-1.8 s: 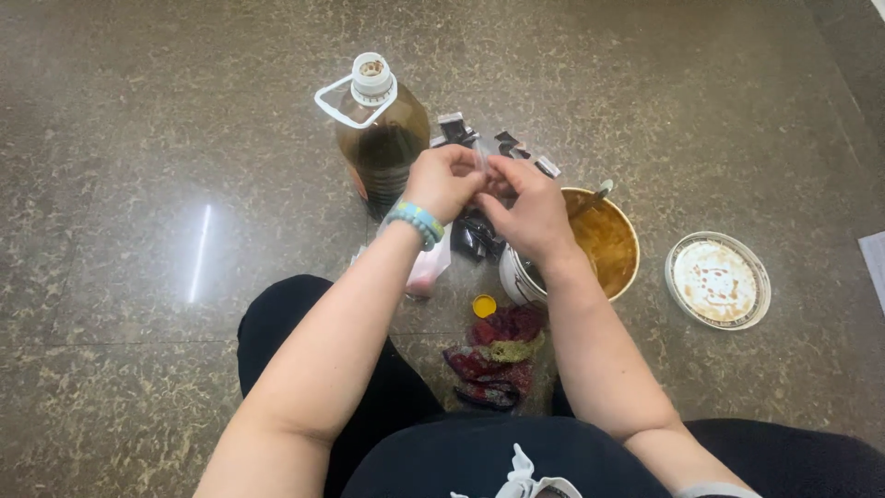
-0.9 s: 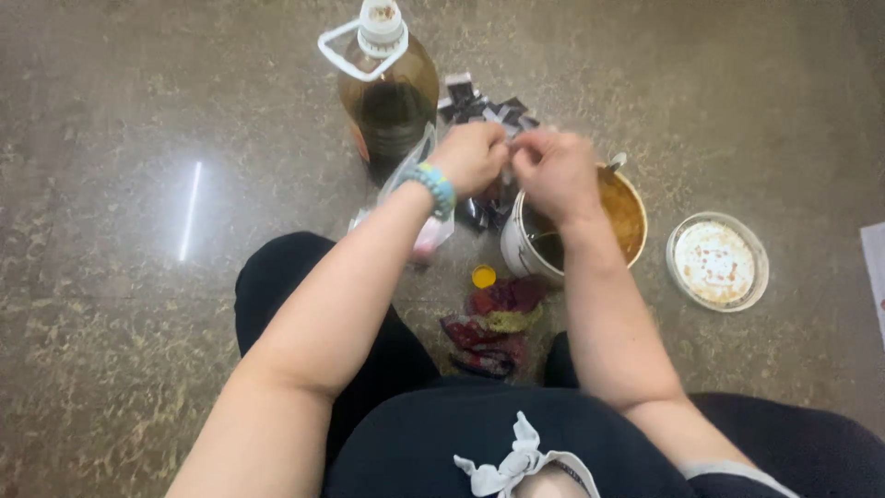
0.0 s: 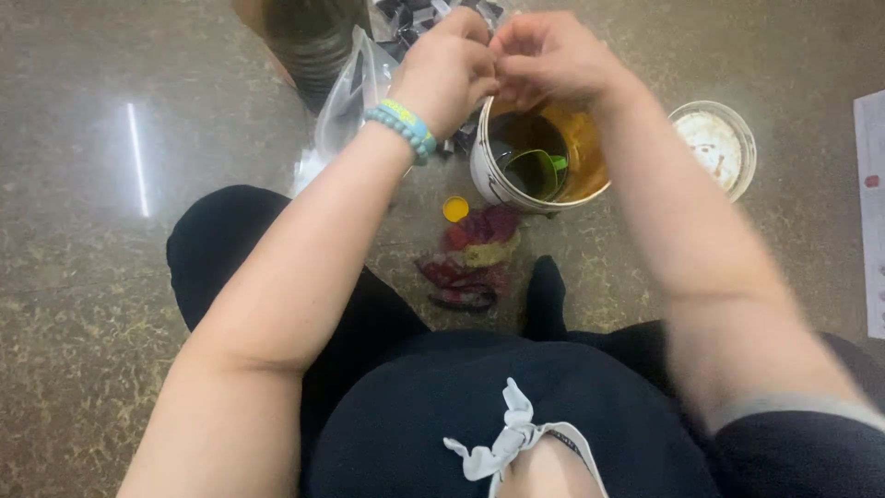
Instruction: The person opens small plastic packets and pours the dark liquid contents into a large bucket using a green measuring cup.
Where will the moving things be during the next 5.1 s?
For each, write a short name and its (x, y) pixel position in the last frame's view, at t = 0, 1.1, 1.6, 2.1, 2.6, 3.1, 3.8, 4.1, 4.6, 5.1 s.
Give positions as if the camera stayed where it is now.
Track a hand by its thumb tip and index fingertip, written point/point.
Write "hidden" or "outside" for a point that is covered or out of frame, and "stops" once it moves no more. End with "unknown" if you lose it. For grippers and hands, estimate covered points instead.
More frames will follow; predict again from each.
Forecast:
green measuring cup: (534, 174) (585, 106) (643, 23) outside (656, 19) (537, 161) (548, 188) stops
small clear zip packet: (495, 69) (508, 106) (544, 115) (539, 133) (541, 123) (518, 95) (522, 100) (519, 98) (515, 92) (519, 100)
left hand: (496, 86)/(493, 76) (497, 114)/(499, 108) (535, 124)/(534, 114) (533, 124)/(534, 110) (535, 118)/(534, 107) (512, 101)/(506, 95) (510, 88)/(514, 79) (512, 78)/(518, 58) (509, 80)/(506, 73) (517, 86)/(511, 72)
right hand: (505, 63)/(499, 54) (624, 125)/(636, 121) (669, 78)/(704, 62) (671, 75)/(711, 66) (724, 47)/(733, 51) (560, 166)/(568, 169) (525, 108)/(523, 84) (545, 96)/(541, 81) (537, 89)/(537, 49) (530, 90)/(529, 58)

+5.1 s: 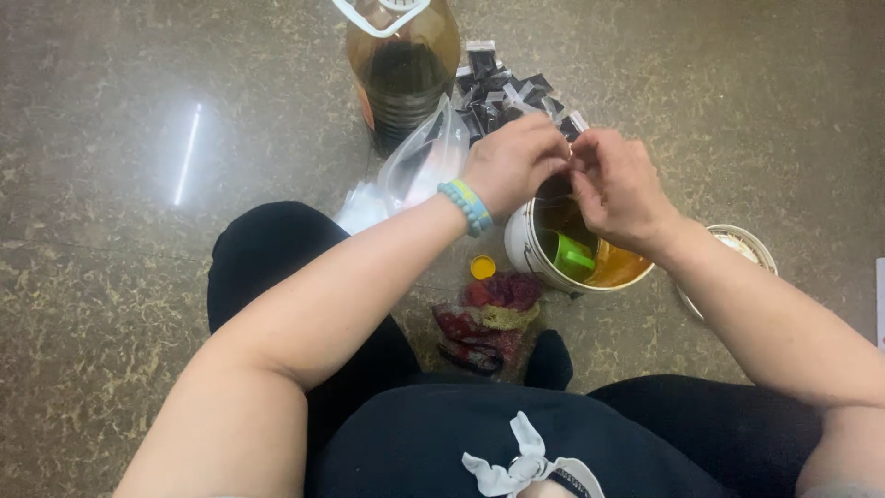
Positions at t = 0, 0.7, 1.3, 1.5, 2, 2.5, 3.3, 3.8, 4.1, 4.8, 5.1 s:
small clear zip packet: (561, 177) (560, 170) (540, 118) (534, 119) hidden hidden hidden hidden hidden hidden hidden
small clear zip packet: hidden hidden hidden hidden hidden (475, 110) (526, 114) (546, 149) (549, 166) (536, 156) (554, 165)
left hand: (561, 166)/(559, 154) (560, 155)/(555, 154) (493, 93)/(489, 104) (431, 128)/(433, 127) (441, 178)/(452, 144) (453, 128)/(442, 128) (542, 142)/(527, 138) (535, 133)/(537, 140) (551, 157)/(545, 167) (534, 172)/(514, 151) (541, 190)/(542, 175)
right hand: (572, 171)/(577, 146) (566, 173)/(573, 139) (564, 117)/(571, 103) (569, 123)/(577, 97) (505, 335)/(474, 324) (470, 314)/(463, 276) (553, 143)/(545, 108) (534, 169)/(539, 128) (559, 171)/(542, 161) (548, 166)/(548, 136) (560, 156)/(560, 128)

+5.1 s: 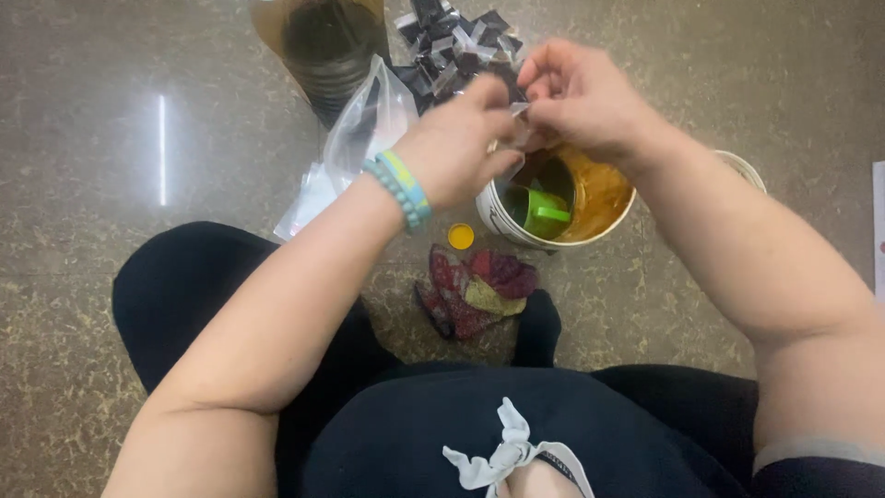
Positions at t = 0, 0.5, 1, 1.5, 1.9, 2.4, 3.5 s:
green measuring cup: (542, 212) (521, 212) (538, 188) (525, 189) (514, 189) (608, 112) (618, 89)
small clear zip packet: (523, 127) (490, 111) (500, 130) (507, 130) (494, 130) (519, 152) (539, 170)
left hand: (511, 157)/(510, 140) (475, 115)/(480, 113) (488, 131)/(496, 134) (491, 137)/(494, 139) (482, 140)/(488, 143) (502, 158)/(506, 156) (530, 163)/(532, 159)
right hand: (529, 115)/(524, 84) (535, 230)/(545, 224) (559, 208)/(560, 200) (509, 208)/(515, 208) (546, 182)/(550, 190) (652, 138)/(660, 140) (672, 127)/(687, 126)

